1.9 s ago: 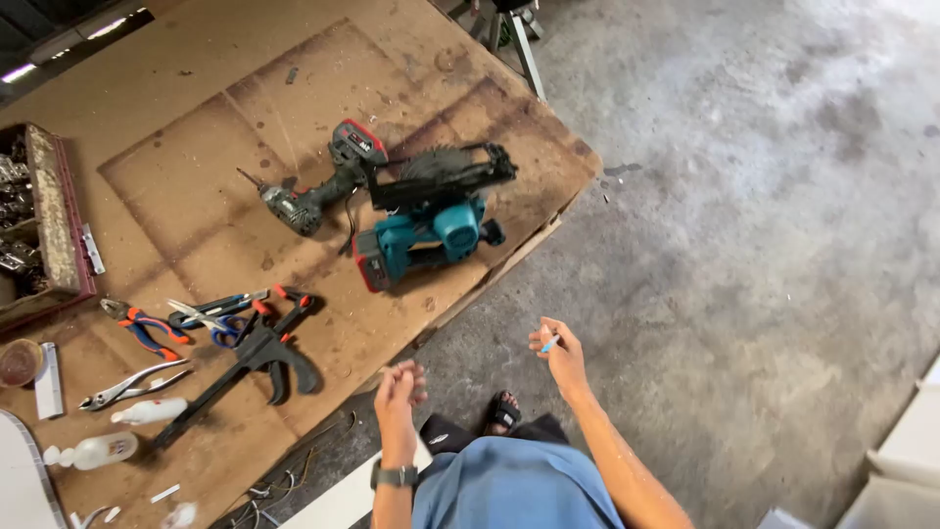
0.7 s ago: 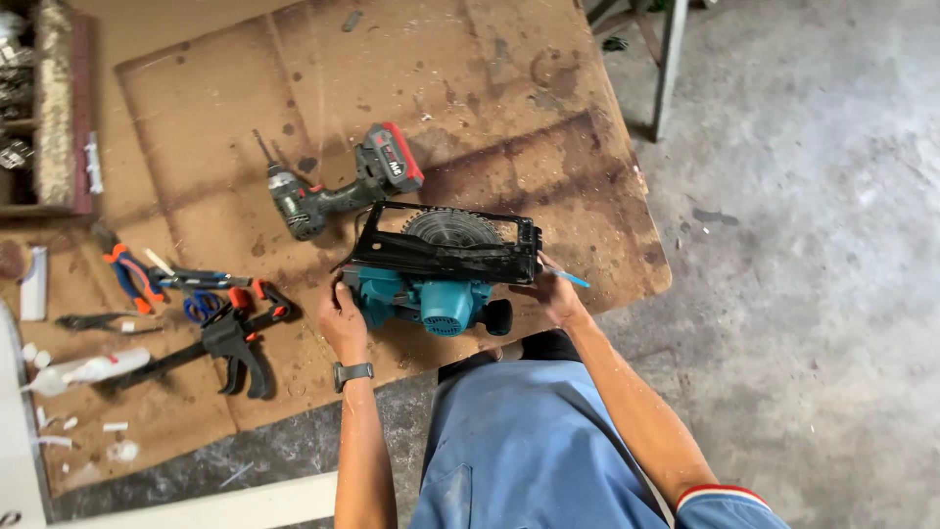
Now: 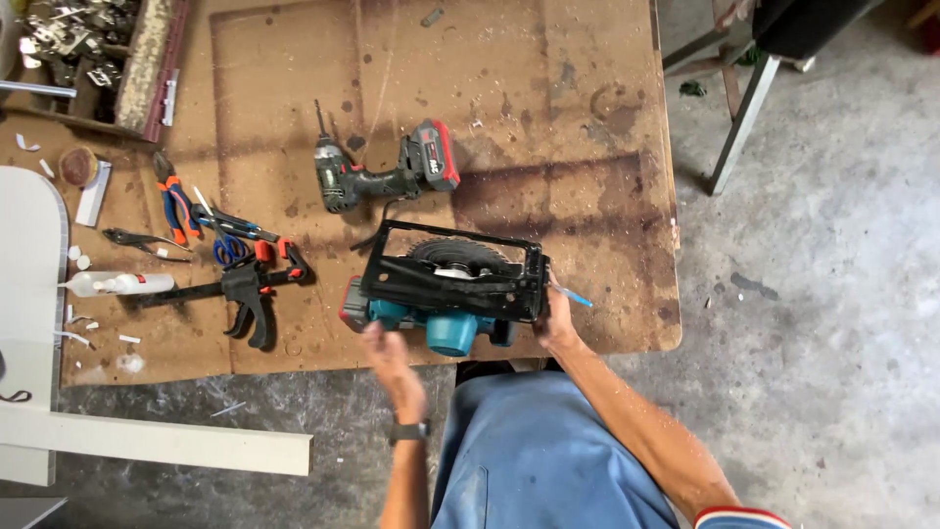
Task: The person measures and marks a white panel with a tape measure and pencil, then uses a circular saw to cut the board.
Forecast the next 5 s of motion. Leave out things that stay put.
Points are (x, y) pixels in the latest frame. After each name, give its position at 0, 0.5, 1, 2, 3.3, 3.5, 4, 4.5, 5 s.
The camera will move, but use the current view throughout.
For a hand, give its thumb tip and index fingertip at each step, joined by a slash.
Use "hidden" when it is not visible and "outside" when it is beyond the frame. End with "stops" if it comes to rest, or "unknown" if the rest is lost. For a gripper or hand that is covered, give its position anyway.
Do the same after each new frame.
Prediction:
teal circular saw: (449, 288) (420, 321) (386, 330) (369, 354) (364, 343) (359, 334) (346, 335) (359, 343) (359, 337)
blue pen: (571, 294) (537, 379) (507, 384) (454, 394) (472, 338) (476, 330) (447, 331) (456, 307) (458, 292)
left hand: (394, 328)/(375, 319) (394, 374)/(393, 360) (375, 377)/(384, 366) (387, 382)/(392, 365) (381, 401)/(387, 385) (381, 403)/(387, 386) (389, 403)/(394, 388) (380, 406)/(385, 393) (375, 405)/(381, 393)
right hand: (540, 274)/(530, 261) (509, 353)/(489, 297) (428, 384)/(390, 379) (405, 371)/(434, 371) (427, 324)/(437, 314) (428, 317)/(444, 311) (393, 338)/(426, 353) (425, 285)/(419, 286) (421, 281)/(415, 274)

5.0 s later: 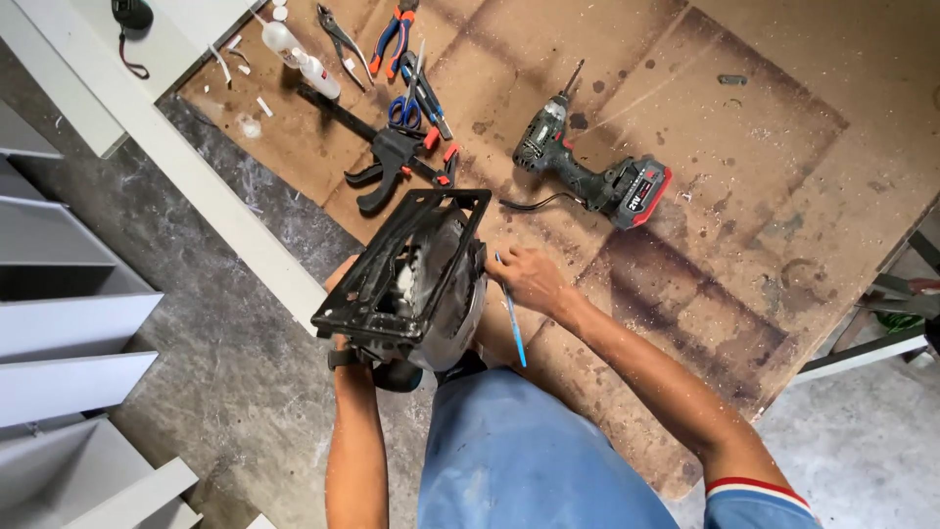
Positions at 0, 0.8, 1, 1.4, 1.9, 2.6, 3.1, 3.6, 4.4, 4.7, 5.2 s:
teal circular saw: (411, 282) (415, 289) (418, 277) (438, 278) (434, 279) (449, 292) (480, 289) (473, 292) (456, 291) (470, 298) (431, 291)
blue pen: (513, 316) (522, 352) (524, 348) (531, 330) (532, 335) (533, 327) (548, 325) (537, 342) (532, 379) (548, 384) (524, 423)
left hand: (354, 327)/(366, 320) (374, 286)/(385, 282) (374, 273)/(386, 269) (375, 258)/(389, 256) (373, 256)/(387, 253) (382, 269)/(395, 267) (401, 263)/(410, 258) (394, 265)/(402, 257) (388, 269)/(400, 262) (391, 269)/(403, 263) (390, 273)/(403, 274)
right hand: (492, 278)/(492, 268) (497, 316)/(497, 310) (496, 315)/(494, 310) (519, 293)/(520, 291) (506, 297)/(505, 292) (524, 282)/(517, 282) (541, 276)/(530, 252) (521, 279)/(523, 245) (507, 333)/(514, 327) (535, 313)/(537, 315) (493, 371)/(491, 372)

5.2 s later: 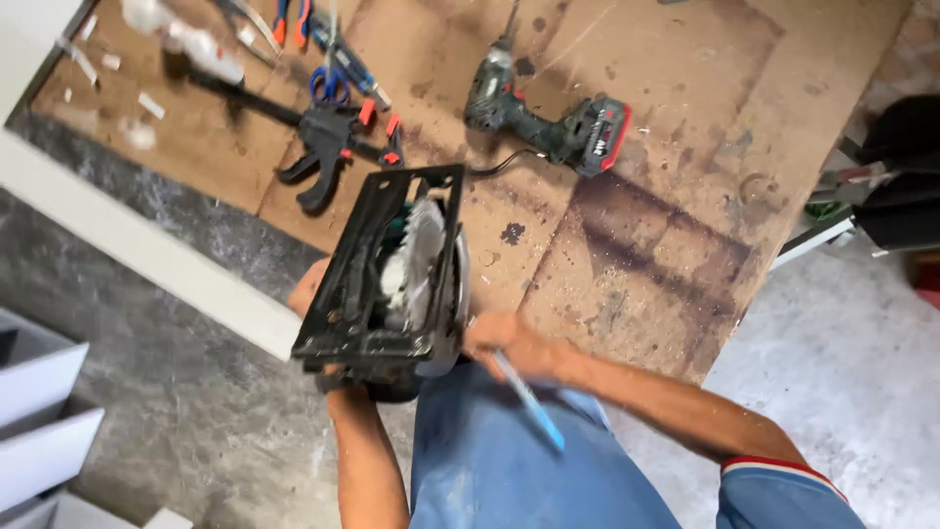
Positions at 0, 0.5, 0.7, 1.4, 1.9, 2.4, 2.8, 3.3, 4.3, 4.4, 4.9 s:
teal circular saw: (394, 279) (389, 284) (376, 271) (375, 259) (416, 293) (413, 277) (423, 292) (418, 254) (397, 266) (397, 265) (412, 247)
blue pen: (529, 400) (525, 429) (534, 414) (562, 271) stops
left hand: (341, 266)/(355, 265) (346, 299)/(358, 295) (345, 300)/(357, 294) (314, 290)/(322, 278) (368, 296)/(362, 280) (344, 294)/(357, 279) (369, 282)/(360, 274) (339, 295)/(348, 279) (333, 266)/(340, 254) (333, 268)/(342, 255) (333, 261)/(332, 243)
right hand: (479, 351)/(477, 352) (472, 371)/(476, 386) (499, 356)/(498, 357) (492, 359)/(501, 358) (464, 373)/(495, 391) (472, 383)/(507, 381) (491, 371)/(499, 371) (499, 329)/(516, 345) (437, 313)/(423, 275) (435, 312)/(421, 274) (436, 320)/(420, 280)

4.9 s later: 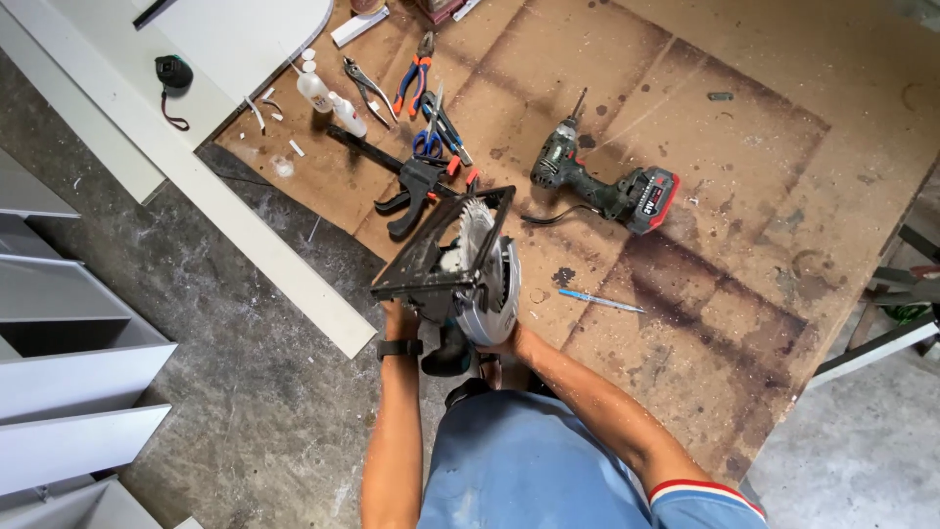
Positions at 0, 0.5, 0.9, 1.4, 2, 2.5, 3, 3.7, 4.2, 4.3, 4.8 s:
teal circular saw: (461, 273) (442, 271) (446, 276) (455, 290) (459, 282) (459, 282) (451, 277) (447, 277) (471, 302) (495, 310) (681, 351)
left hand: (396, 281)/(398, 268) (394, 290)/(396, 282) (394, 300)/(407, 294) (391, 310)/(407, 300) (390, 300)/(407, 296) (389, 296)/(407, 295) (389, 297)/(397, 286) (382, 292)/(396, 285) (431, 313)/(437, 296) (460, 308)/(469, 294) (585, 333)/(605, 336)
right hand: (476, 339)/(463, 300) (479, 339)/(461, 301) (472, 357)/(478, 309) (482, 364)/(488, 328) (478, 359)/(489, 321) (475, 360)/(488, 318) (472, 353)/(479, 316) (468, 364)/(474, 316) (534, 384)/(506, 360) (555, 397)/(526, 365) (650, 414)/(653, 369)

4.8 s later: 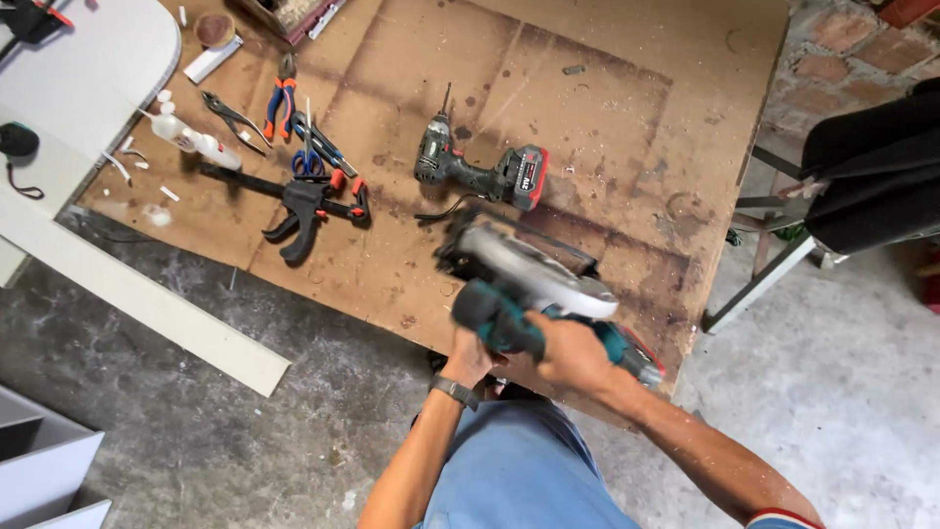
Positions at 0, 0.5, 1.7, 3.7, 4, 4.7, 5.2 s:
teal circular saw: (540, 297) (594, 312) (582, 238) hidden hidden hidden hidden
blue pen: (507, 292) (489, 291) (422, 380) (237, 208) stops
long white strip: (125, 294) (125, 294) (125, 294) (125, 294) (102, 229) (105, 224) (142, 228)
left hand: (479, 311)/(499, 310) (468, 301)/(470, 287) (427, 408)/(426, 394) (155, 440)/(166, 446) (80, 301)/(93, 304) (78, 200)/(89, 201) (111, 212)/(118, 211)
right hand: (526, 360)/(523, 319) (594, 356)/(596, 330) (593, 281)/(589, 235) (178, 223)/(178, 204) (141, 267)/(148, 223) (171, 285)/(175, 249) (190, 285)/(196, 257)

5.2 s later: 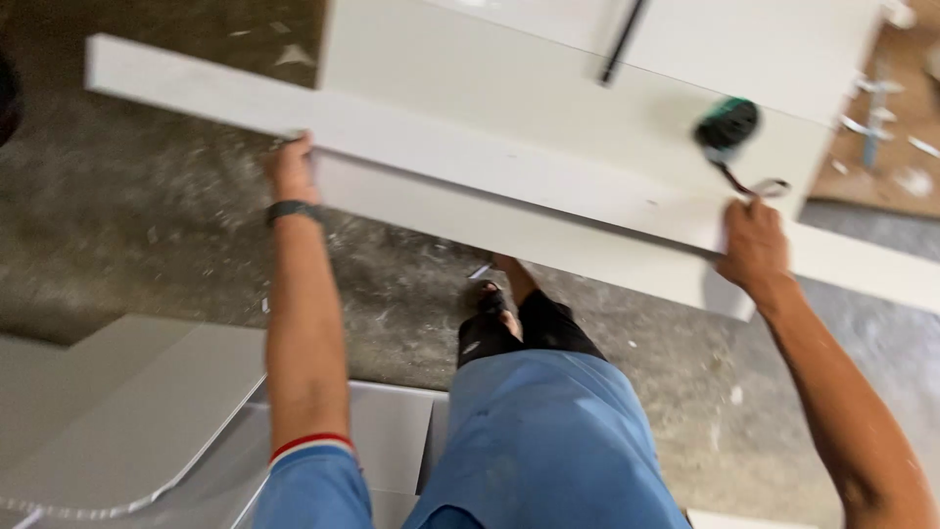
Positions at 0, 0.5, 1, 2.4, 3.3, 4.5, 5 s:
long white strip: (507, 169) (526, 165) (527, 159) (529, 147) (537, 199) (511, 205) (459, 181)
black and red bar clamp: (624, 38) (624, 38) (624, 38) (624, 38) (624, 38) outside (284, 98)
left hand: (304, 135)/(300, 130) (312, 131)/(310, 133) (314, 132)/(311, 131) (316, 118)/(316, 117) (315, 152)/(317, 150) (367, 174)/(363, 166) (374, 179)/(372, 172)
right hand: (725, 257)/(732, 210) (739, 252)/(742, 209) (739, 254)/(745, 206) (743, 243)/(747, 197) (756, 125)/(787, 76) outside (307, 92)/(314, 103)

